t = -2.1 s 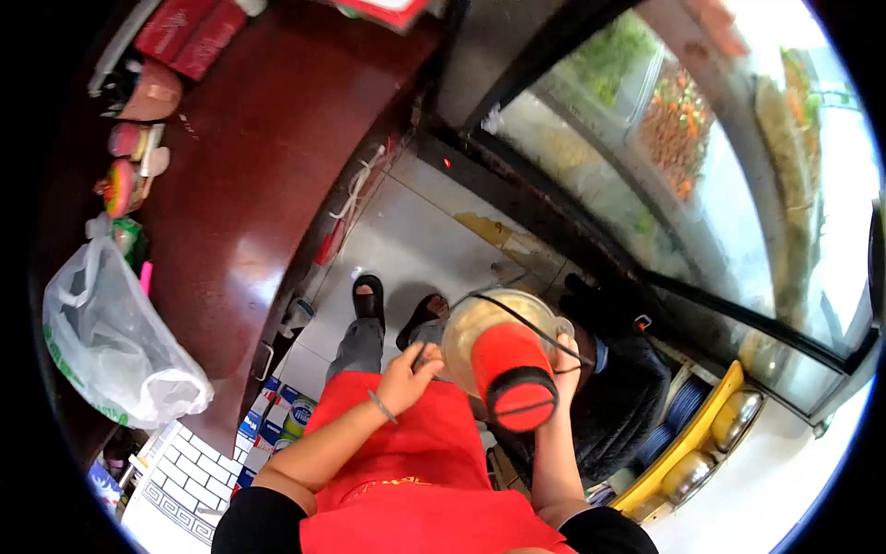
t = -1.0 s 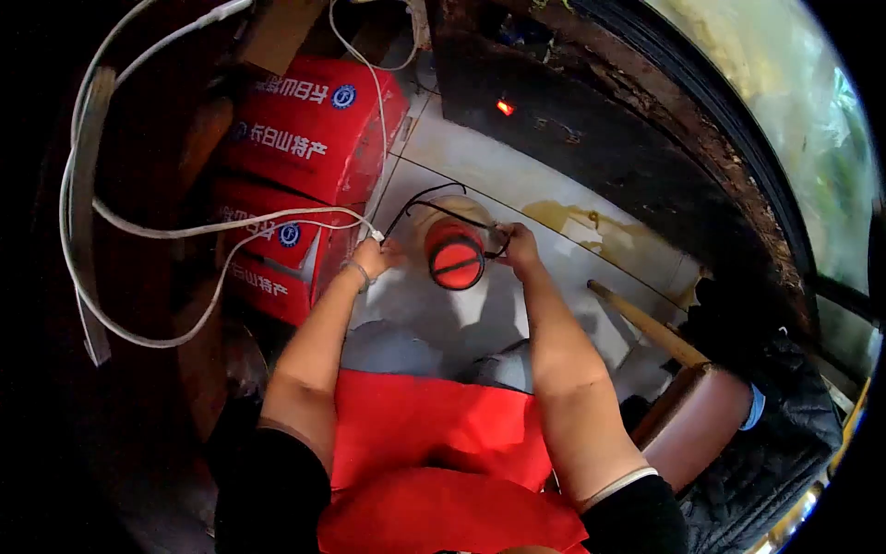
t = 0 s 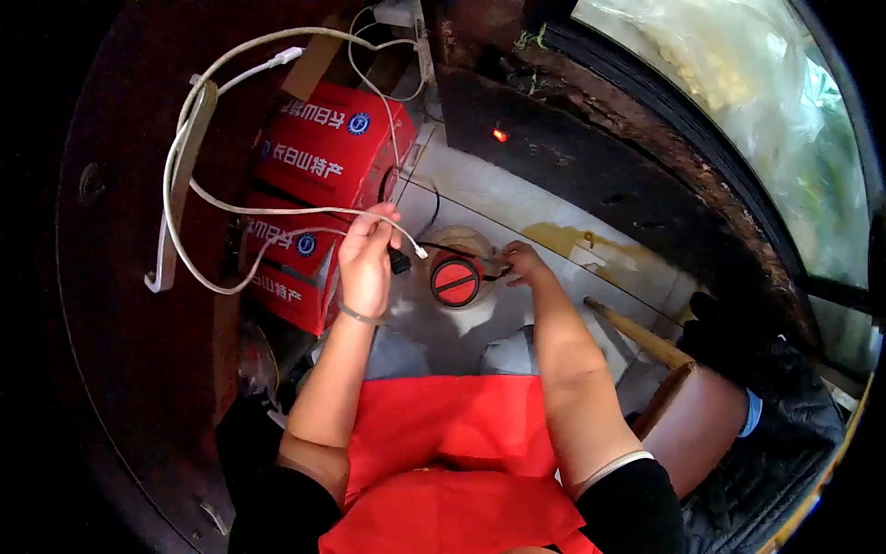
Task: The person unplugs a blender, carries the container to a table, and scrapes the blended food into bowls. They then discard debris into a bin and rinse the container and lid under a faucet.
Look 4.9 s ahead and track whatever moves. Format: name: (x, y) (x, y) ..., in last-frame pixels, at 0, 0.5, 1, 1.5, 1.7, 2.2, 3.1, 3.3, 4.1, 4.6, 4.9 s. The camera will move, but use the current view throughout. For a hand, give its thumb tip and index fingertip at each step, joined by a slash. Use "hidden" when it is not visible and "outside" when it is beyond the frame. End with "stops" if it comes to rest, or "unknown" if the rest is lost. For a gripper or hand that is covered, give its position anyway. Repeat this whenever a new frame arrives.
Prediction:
black power plug and cord: (397, 259) (415, 363) (504, 350) (609, 326) (604, 356) (641, 327) hidden hidden (436, 64) (420, 179) (460, 225)
white charger with cable: (396, 14) (396, 14) (396, 14) (396, 14) (396, 14) (396, 14) hidden hidden hidden (410, 106) (343, 150)
left hand: (386, 224)/(389, 203) (388, 340)/(394, 296) (436, 331)/(455, 292) (548, 316)/(530, 261) (537, 168)/(512, 112) (446, 61)/(418, 13) (378, 37)/(387, 38) (382, 40)/(389, 41) (394, 36)/(394, 39) (412, 112)/(394, 96) (349, 152)/(338, 139)
right hand: (493, 253)/(500, 251) (510, 244)/(505, 237) (468, 322)/(453, 310) (602, 333)/(598, 315) (609, 362)/(601, 352) (630, 322)/(628, 323) (416, 65)/(413, 57) (425, 68)/(422, 60) (423, 66)/(431, 59) (429, 177)/(447, 170) (469, 245)/(461, 214)

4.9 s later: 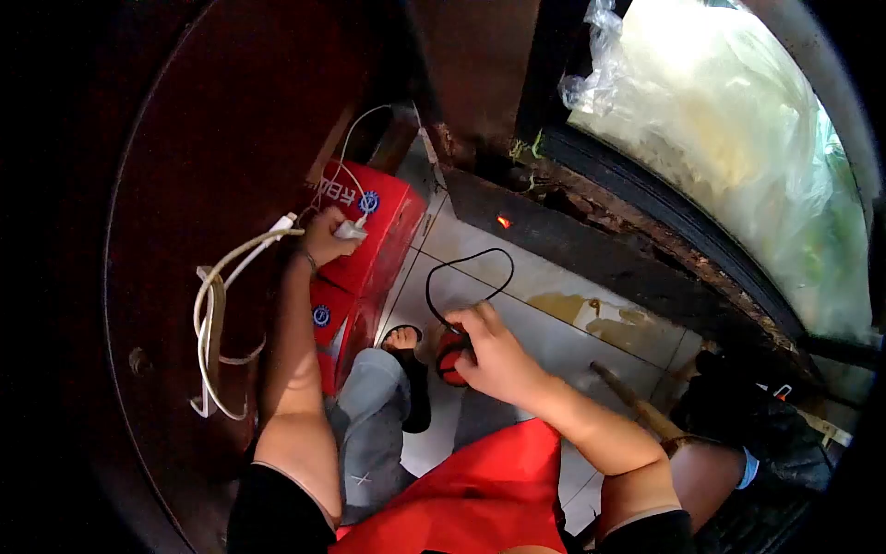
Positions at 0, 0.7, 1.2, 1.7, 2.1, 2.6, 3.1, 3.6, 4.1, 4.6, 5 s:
black power plug and cord: (455, 330) (509, 274) (477, 226) (451, 213) hidden hidden hidden hidden hidden hidden hidden
white charger with cable: (350, 231) (320, 242) stops
left hand: (355, 237)/(344, 222) (479, 262)/(501, 260) (457, 228)/(479, 193) (437, 202)/(457, 188) (342, 108)/(346, 109) (390, 76)/(389, 80) (394, 76)/(394, 73) (395, 93)/(393, 86) (393, 77)/(391, 80) (398, 80)/(403, 92) (405, 98)/(407, 114)
right hand: (463, 348)/(456, 320) (498, 274)/(538, 252) (472, 233)/(508, 208) (463, 220)/(470, 197) (511, 313)/(497, 298) (532, 303)/(511, 299) (540, 307)/(520, 303) (545, 305)/(522, 303) (536, 302)/(515, 303) (538, 305)/(518, 308) (538, 309)/(523, 311)

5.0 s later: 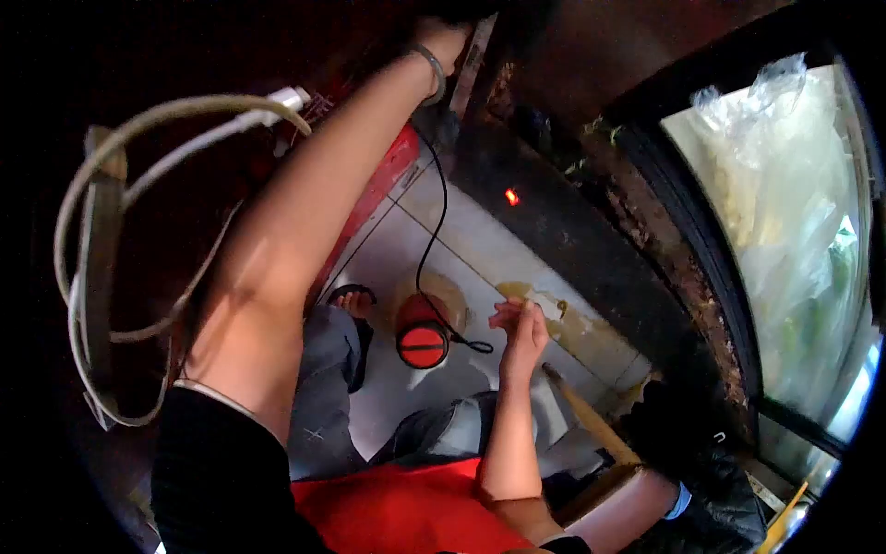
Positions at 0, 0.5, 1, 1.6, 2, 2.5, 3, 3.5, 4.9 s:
left hand: (470, 10)/(463, 28) (431, 311)/(438, 279) (426, 313)/(421, 291) (428, 306)/(424, 286) (430, 307)/(420, 282) (437, 323)/(437, 293) (430, 341)/(425, 289) (438, 332)/(436, 282) (436, 334)/(438, 287)
right hand: (537, 288)/(517, 285) (457, 357)/(474, 350) (433, 338)/(463, 319) (437, 336)/(469, 314) (433, 332)/(470, 315) (432, 339)/(465, 322) (428, 339)/(459, 318) (431, 335)/(460, 315) (441, 338)/(464, 313)

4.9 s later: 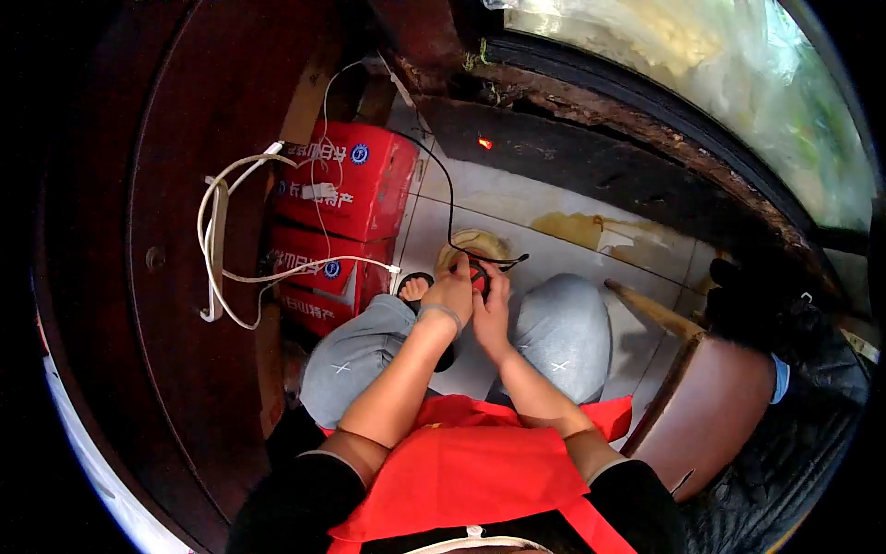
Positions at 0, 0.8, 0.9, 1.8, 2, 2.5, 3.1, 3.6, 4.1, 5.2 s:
black power plug and cord: hidden hidden hidden hidden hidden hidden hidden hidden (444, 183) (525, 266)
left hand: (470, 286)/(459, 249) (424, 225)/(426, 194) (414, 220)/(420, 190) (364, 51)/(374, 62) (362, 47)/(375, 57) (351, 39)/(363, 47) (346, 43)/(357, 51) (342, 49)/(351, 55) (428, 163)/(425, 158) (358, 179)/(339, 171)
right hand: (477, 289)/(486, 261) (482, 286)/(498, 267) (490, 282)/(506, 264) (380, 115)/(373, 92) (373, 90)/(362, 66) (376, 87)/(368, 66) (375, 73)/(374, 64) (364, 70)/(336, 48) (450, 207)/(447, 198) (527, 218)/(521, 212)

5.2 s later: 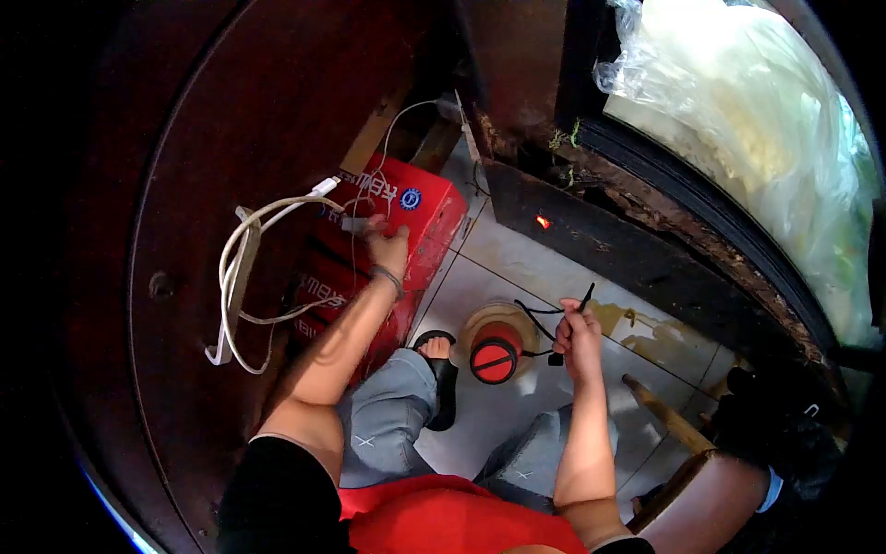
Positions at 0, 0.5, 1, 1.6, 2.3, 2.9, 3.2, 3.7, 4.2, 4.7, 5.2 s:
red blender motor unit: (494, 355) (494, 355) (494, 355) (494, 355) (494, 355) (494, 355) (494, 355) (494, 355) (490, 353) (509, 343) (533, 424)
clear blender container with lid: (497, 332) (497, 332) (497, 332) (497, 332) (497, 332) (497, 332) (497, 332) (497, 332) (485, 331) (502, 327) (524, 405)
black power plug and cord: (556, 357) (557, 359) (554, 360) (557, 364) (555, 369) (567, 371) (567, 367) (540, 332) (559, 354) (559, 354) hidden
white charger with cable: (356, 224) (364, 206) (425, 208) (433, 145) (445, 92) (448, 97) (448, 99) (446, 113) stops
left hand: (404, 226)/(386, 212) (372, 221)/(377, 215) (393, 179)/(403, 176) (419, 139)/(429, 133) (422, 76)/(426, 86) (436, 80)/(439, 88) (436, 81)/(440, 89) (482, 304)/(479, 291) (459, 361)/(460, 344) (458, 359)/(470, 347) (456, 414)/(459, 405)
right hand: (569, 309)/(565, 301) (562, 309)/(560, 304) (551, 315)/(550, 306) (558, 318)/(556, 311) (555, 321)/(551, 319) (569, 322)/(567, 321) (577, 320)/(573, 319) (516, 324)/(531, 321) (494, 373)/(510, 332) (499, 374)/(531, 331) (530, 441)/(591, 421)

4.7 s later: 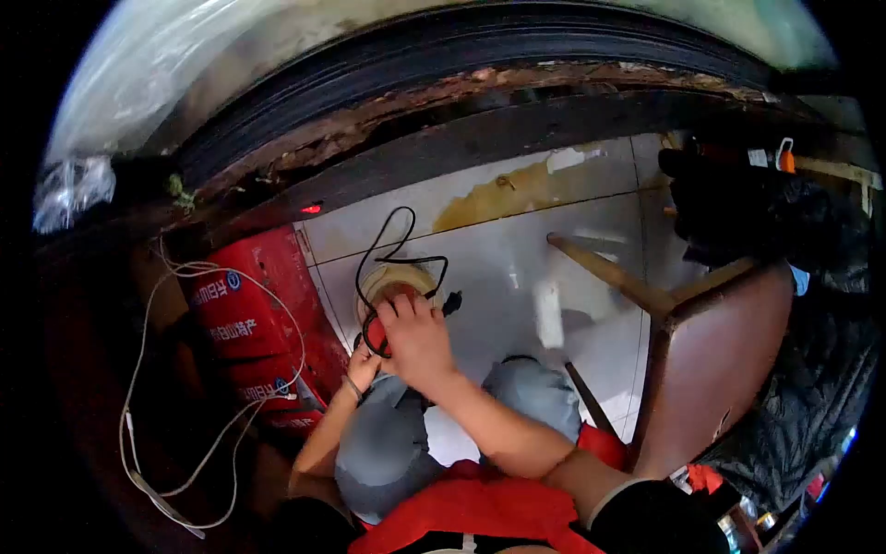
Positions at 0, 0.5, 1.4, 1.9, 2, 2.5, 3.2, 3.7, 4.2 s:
red blender motor unit: (389, 323) (449, 398) hidden hidden hidden hidden hidden hidden hidden
clear blender container with lid: (396, 294) (430, 397) hidden hidden hidden hidden hidden hidden hidden
left hand: (384, 352)/(385, 333) (398, 418)/(397, 405) unknown
right hand: (394, 364)/(383, 309) (443, 425)/(483, 376) unknown

